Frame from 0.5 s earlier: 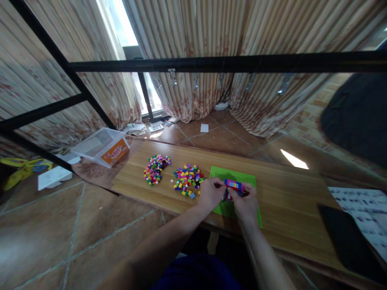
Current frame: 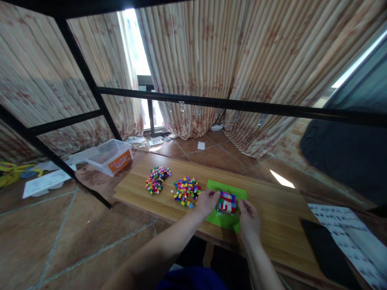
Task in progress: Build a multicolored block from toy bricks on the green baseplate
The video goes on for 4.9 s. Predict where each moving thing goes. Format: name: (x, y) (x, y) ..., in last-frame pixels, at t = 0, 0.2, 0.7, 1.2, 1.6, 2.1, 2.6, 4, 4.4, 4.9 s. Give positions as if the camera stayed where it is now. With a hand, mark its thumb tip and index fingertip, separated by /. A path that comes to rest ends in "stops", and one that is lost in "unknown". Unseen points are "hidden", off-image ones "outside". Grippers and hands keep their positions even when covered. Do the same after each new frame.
light blue toy brick: (191, 206) (191, 206) (191, 206) (191, 207) (204, 211) (227, 202) (227, 201) hidden hidden hidden
left hand: (219, 194)/(220, 199) (222, 200)/(221, 200) (213, 207)/(213, 205) (172, 223)/(174, 223) (184, 220)/(187, 220) (212, 215)/(217, 201) (219, 217)/(223, 200) (222, 212)/(226, 203) (219, 212)/(224, 201) (218, 209)/(226, 198)

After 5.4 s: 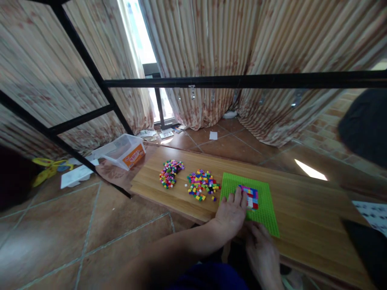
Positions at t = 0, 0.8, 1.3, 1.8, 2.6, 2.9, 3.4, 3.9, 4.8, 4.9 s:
left hand: (240, 207)/(246, 194) (190, 198)/(192, 187) (191, 198)/(196, 190) (192, 198)/(195, 189) (192, 198)/(195, 190) (191, 198)/(195, 189) (190, 196)/(194, 187) (189, 195)/(194, 187) stops
right hand: (250, 233)/(242, 225) (208, 195)/(204, 192) (207, 188)/(204, 186) (203, 186)/(197, 184) (203, 181)/(198, 177) (203, 180)/(201, 179) (201, 170)/(201, 170) (200, 171)/(199, 169) (268, 211)/(267, 208) (266, 208)/(264, 204)

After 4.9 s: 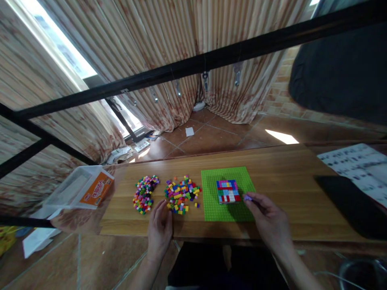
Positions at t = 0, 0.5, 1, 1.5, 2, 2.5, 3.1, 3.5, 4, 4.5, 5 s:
light purple toy brick: (247, 198) (235, 193) (231, 192) hidden hidden hidden hidden hidden hidden hidden hidden
left hand: (170, 213)/(169, 202) (205, 206)/(208, 192) (222, 209)/(226, 192) (224, 209)/(230, 192) (225, 210)/(230, 191) (225, 211)/(230, 191) (225, 209)/(231, 191) (225, 208)/(230, 191) (214, 218)/(216, 194) (162, 207)/(163, 193) (170, 200)/(170, 184)
right hand: (247, 201)/(246, 195) (237, 196)/(234, 190) (235, 196)/(231, 187) (235, 192)/(236, 184) (234, 189)/(235, 184) (234, 190)/(235, 184) (235, 189)/(235, 185) (234, 189)/(235, 184) (249, 192)/(247, 189) (260, 215)/(260, 208) (193, 213)/(190, 210)

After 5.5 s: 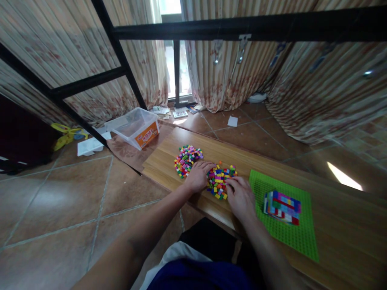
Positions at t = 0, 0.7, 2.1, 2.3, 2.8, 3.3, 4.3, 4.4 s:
yellow toy brick: hidden hidden (236, 191) (236, 192) (233, 205) (223, 220) (211, 204) (211, 202)
red toy brick: hidden hidden hidden hidden (237, 208) (227, 222) (234, 213) (236, 206)
left hand: (208, 177)/(217, 168) (207, 177)/(216, 166) (203, 174)/(215, 166) (203, 174)/(214, 165) (220, 205)/(223, 195) (229, 225)/(229, 227) (215, 207)/(214, 212) (213, 205)/(212, 209)
right hand: (228, 184)/(224, 182) (216, 174)/(213, 173) (238, 191)/(235, 189) (240, 193)/(234, 188) (236, 209)/(233, 203) (228, 224)/(225, 216) (234, 211)/(230, 208) (236, 208)/(233, 204)

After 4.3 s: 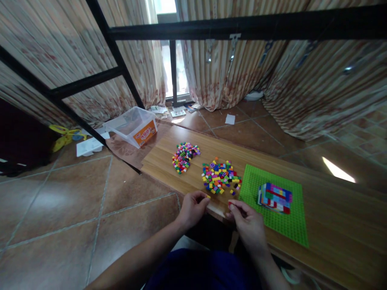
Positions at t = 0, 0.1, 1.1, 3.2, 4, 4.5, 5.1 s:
yellow toy brick: (208, 197) (207, 195) (207, 197) (227, 201) (234, 204) (239, 206) (256, 216)
left hand: (211, 200)/(211, 204) (209, 198)/(209, 202) (209, 200)/(208, 199) (227, 197)/(226, 206) (224, 202)/(226, 210) (223, 187)/(224, 195) (222, 180)/(224, 179)
right hand: (229, 203)/(226, 201) (231, 200)/(229, 197) (225, 193)/(223, 190) (232, 202)/(228, 201) (229, 204)/(226, 212) (241, 204)/(236, 210) (262, 217)/(253, 211)

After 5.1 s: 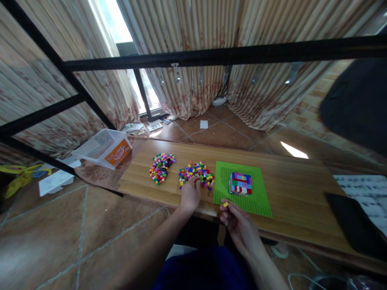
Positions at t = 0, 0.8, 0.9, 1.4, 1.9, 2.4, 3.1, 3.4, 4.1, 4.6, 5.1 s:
yellow toy brick: (226, 205) (261, 201) (259, 200) (257, 198) (252, 187) (248, 184) hidden hidden hidden (249, 185) (248, 185)
left hand: (198, 181)/(200, 180) (211, 196)/(214, 197) stops
right hand: (229, 204)/(224, 201) (262, 201)/(259, 199) (262, 200)/(259, 199) (260, 199)/(258, 198) (254, 187)/(254, 189) (248, 185)/(249, 187) (249, 182)/(252, 180) (249, 181)/(252, 180) (249, 181)/(250, 179) (253, 184)/(252, 183) (251, 183)/(252, 182)

